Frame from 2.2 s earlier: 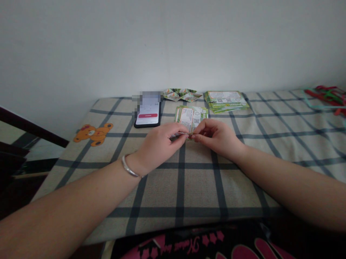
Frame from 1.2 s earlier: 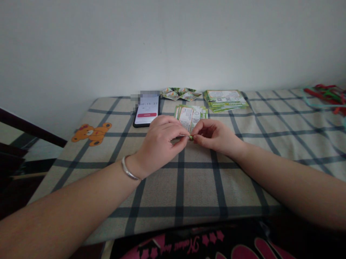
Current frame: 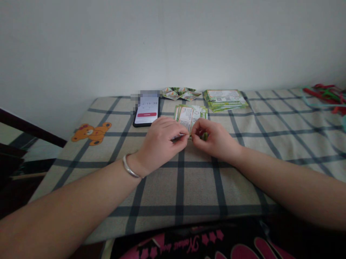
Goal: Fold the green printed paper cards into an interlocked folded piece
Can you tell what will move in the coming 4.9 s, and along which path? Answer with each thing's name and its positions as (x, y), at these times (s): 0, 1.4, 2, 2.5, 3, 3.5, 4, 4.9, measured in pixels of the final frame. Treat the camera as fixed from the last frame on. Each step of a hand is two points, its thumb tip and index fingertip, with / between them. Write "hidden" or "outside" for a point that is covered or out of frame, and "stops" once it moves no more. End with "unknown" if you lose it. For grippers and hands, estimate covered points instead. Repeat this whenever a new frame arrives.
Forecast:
small folded green printed paper: (190, 137) (187, 131) (187, 129) (189, 128) (190, 126) (189, 127) (189, 129) (188, 134)
left hand: (187, 134)/(186, 138) (182, 126)/(184, 119) (180, 126)/(183, 118) (184, 131)/(187, 120) (188, 136)/(188, 119) (188, 135)/(189, 118) (183, 133)/(188, 119) (182, 136)/(191, 127)
right hand: (193, 139)/(193, 137) (195, 128)/(198, 131) (190, 131)/(191, 129) (192, 129)/(194, 130) (189, 133)/(192, 128) (191, 133)/(189, 121) (194, 129)/(190, 123) (196, 132)/(191, 128)

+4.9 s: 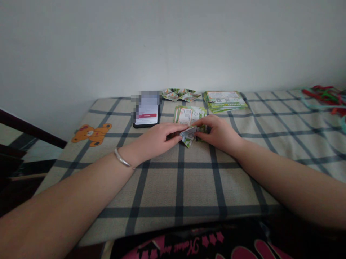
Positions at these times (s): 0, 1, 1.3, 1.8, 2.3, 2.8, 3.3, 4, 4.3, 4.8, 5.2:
small folded green printed paper: (188, 135) (187, 141) (188, 136) (187, 135) (184, 137) (184, 138) (183, 139) (182, 139) (182, 139) (183, 139) (186, 140)
left hand: (182, 137)/(191, 128) (182, 144)/(190, 138) (180, 136)/(185, 128) (180, 135)/(180, 129) (177, 134)/(178, 134) (176, 135)/(179, 134) (176, 136)/(178, 136) (174, 137)/(174, 138) (174, 137)/(173, 138) (173, 141)/(175, 140) (181, 145)/(184, 137)
right hand: (196, 133)/(191, 129) (195, 141)/(191, 142) (197, 134)/(194, 132) (195, 134)/(191, 129) (197, 137)/(190, 136) (195, 138)/(187, 141) (193, 144)/(185, 145) (192, 144)/(183, 147) (192, 145)/(182, 147) (195, 145)/(185, 147) (196, 143)/(189, 145)

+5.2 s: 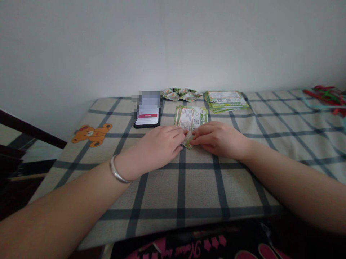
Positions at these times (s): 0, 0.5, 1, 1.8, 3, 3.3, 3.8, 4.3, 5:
left hand: (182, 146)/(186, 137) (183, 146)/(188, 137) (181, 147)/(185, 137) (178, 143)/(177, 142) (179, 138)/(176, 139) (179, 138)/(176, 139) (181, 142)/(181, 142) (182, 142)/(178, 142) (181, 142)/(178, 144)
right hand: (198, 144)/(191, 146) (201, 144)/(192, 145) (202, 141)/(196, 143) (200, 140)/(195, 142) (196, 139)/(195, 140) (197, 138)/(196, 139) (198, 141)/(190, 141) (197, 141)/(189, 141) (197, 141)/(198, 142)

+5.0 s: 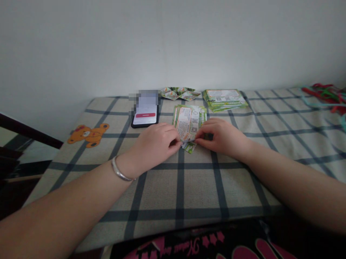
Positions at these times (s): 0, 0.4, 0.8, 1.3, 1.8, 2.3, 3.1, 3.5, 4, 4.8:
left hand: (180, 141)/(176, 144) (180, 141)/(178, 144) (182, 138)/(179, 142) (184, 141)/(183, 140) (183, 141)/(183, 137) (186, 143)/(184, 142) (186, 143)/(188, 142) (183, 148)/(187, 146) (185, 156)/(186, 149) (178, 151)/(184, 148)
right hand: (195, 140)/(196, 141) (196, 138)/(199, 141) (196, 138)/(199, 142) (194, 138)/(195, 139) (191, 137)/(195, 138) (194, 136)/(194, 137) (194, 141)/(192, 142) (195, 142)/(192, 143) (200, 146)/(193, 147) (204, 146)/(198, 148)

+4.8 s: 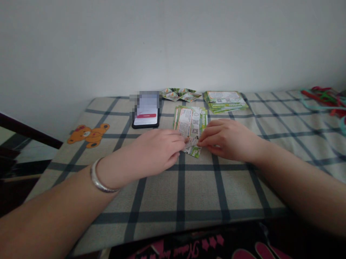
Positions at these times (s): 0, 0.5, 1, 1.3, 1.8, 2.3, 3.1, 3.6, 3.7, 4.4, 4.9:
left hand: (180, 152)/(186, 149) (178, 153)/(183, 152) (173, 152)/(185, 153) (174, 153)/(185, 155) (184, 150)/(182, 151) (186, 148)/(189, 136) (185, 149)/(188, 137) (187, 140)/(186, 140) (186, 139)/(185, 140) (183, 145)/(183, 145) (182, 143)/(183, 145)
right hand: (205, 147)/(199, 149) (208, 144)/(201, 147) (208, 143)/(203, 146) (210, 143)/(205, 146) (202, 144)/(205, 144) (201, 142)/(200, 142) (198, 142)/(197, 141) (199, 140)/(200, 142) (199, 141)/(200, 141) (197, 154)/(192, 148) (200, 150)/(192, 142)

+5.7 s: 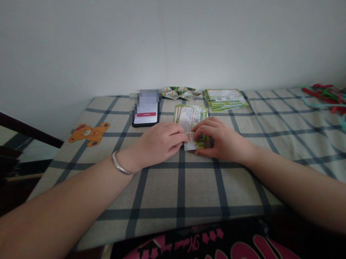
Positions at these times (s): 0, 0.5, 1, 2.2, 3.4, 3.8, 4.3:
left hand: (182, 142)/(185, 143) (186, 151)/(184, 146) (184, 147)/(181, 147) (184, 143)/(178, 149) (185, 142)/(186, 141) (185, 143)/(186, 141) (185, 143)/(186, 144)
right hand: (196, 151)/(195, 142) (195, 162)/(192, 144) (199, 150)/(195, 146) (198, 142)/(198, 142) (196, 141)/(194, 143) stops

